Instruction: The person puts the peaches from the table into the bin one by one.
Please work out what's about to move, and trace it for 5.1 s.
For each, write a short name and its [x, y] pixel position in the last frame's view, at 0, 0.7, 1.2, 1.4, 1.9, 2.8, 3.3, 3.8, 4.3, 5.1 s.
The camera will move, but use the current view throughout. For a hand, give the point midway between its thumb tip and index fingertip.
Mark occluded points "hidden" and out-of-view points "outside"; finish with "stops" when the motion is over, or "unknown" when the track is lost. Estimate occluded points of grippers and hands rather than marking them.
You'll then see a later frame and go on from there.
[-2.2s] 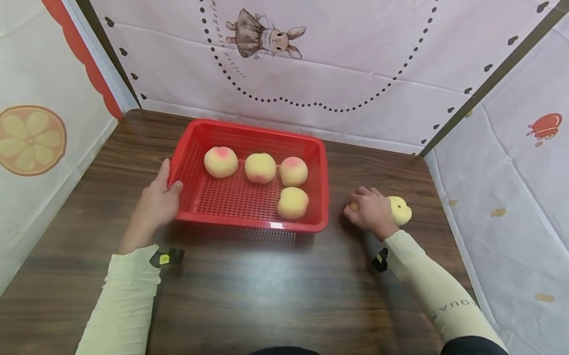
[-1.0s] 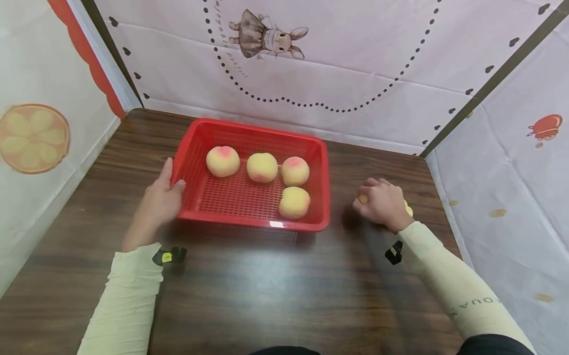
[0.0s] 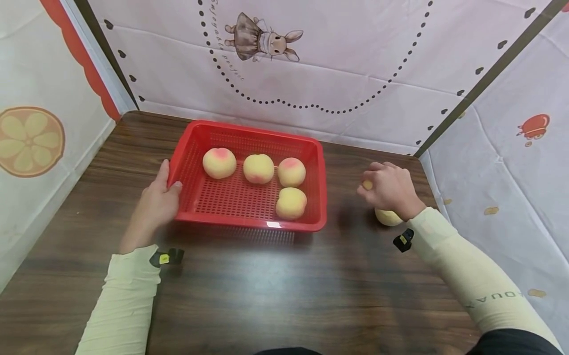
yellow peach: [373, 187] [375, 183] [366, 179] [359, 178] [346, 175] [324, 174] [308, 175] [299, 174] [289, 174] [275, 176]
right hand: [350, 185] [351, 180] [341, 177] [336, 175] [322, 172] [301, 171] [286, 172] [276, 173] [267, 173] [256, 177]

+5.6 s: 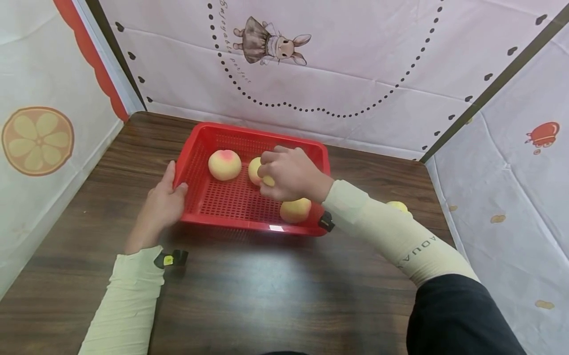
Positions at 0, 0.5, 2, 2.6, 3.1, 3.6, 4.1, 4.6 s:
yellow peach: [275, 181] [269, 183] [262, 191] [263, 196] [263, 199] stops
right hand: [254, 183] [248, 183] [242, 197] [241, 204] [242, 209] [242, 211] [242, 217] [239, 216]

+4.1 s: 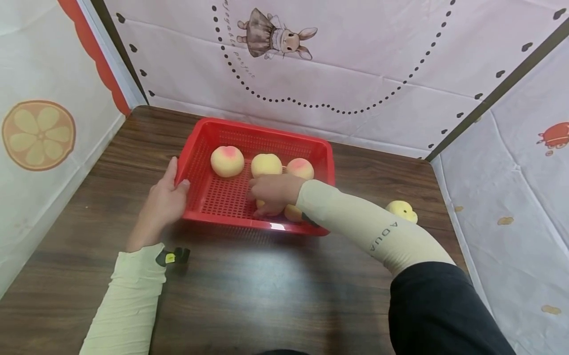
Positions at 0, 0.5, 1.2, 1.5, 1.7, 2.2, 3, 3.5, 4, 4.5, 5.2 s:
right hand: [244, 215] [241, 214] [240, 213] [238, 212] [238, 212] [240, 207] [256, 195] [294, 187] [330, 184] [362, 183] [377, 192]

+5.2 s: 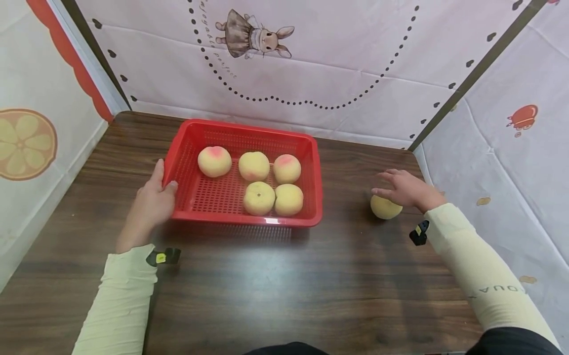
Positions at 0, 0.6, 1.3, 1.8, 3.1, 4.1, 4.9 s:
yellow peach: [386, 205] [383, 205] [381, 200] [382, 198] [381, 200] [391, 193] [385, 185]
right hand: [361, 183] [358, 193] [359, 193] [362, 191] [361, 195] [371, 185] [364, 179]

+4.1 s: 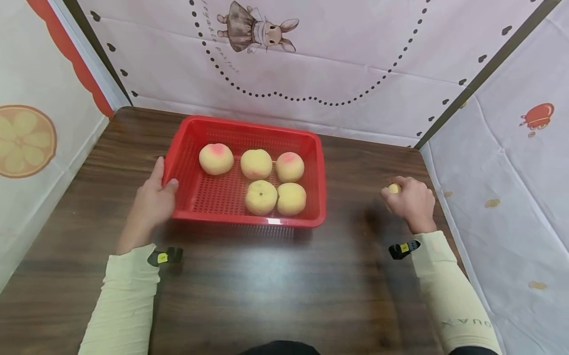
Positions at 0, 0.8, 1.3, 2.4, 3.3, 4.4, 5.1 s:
yellow peach: [398, 195] [393, 186] [381, 181] [344, 167] [320, 163] [270, 168] [253, 171]
right hand: [376, 185] [369, 178] [356, 173] [319, 163] [297, 161] [249, 171] [235, 174]

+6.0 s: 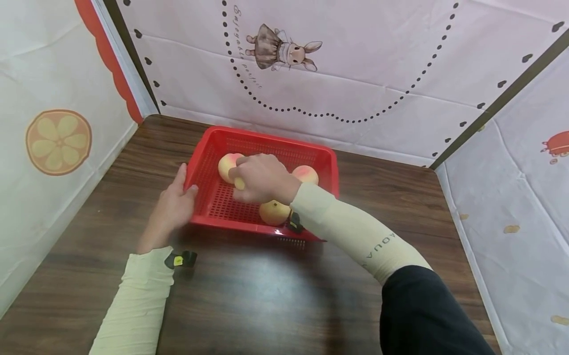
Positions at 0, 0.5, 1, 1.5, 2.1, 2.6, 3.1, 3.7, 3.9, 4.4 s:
yellow peach: [245, 184] [238, 185] [234, 185] [235, 189] [234, 193] [234, 195] [233, 198] stops
right hand: [230, 188] [218, 188] [214, 191] [216, 196] [211, 200] [211, 203] [210, 206] [211, 212] stops

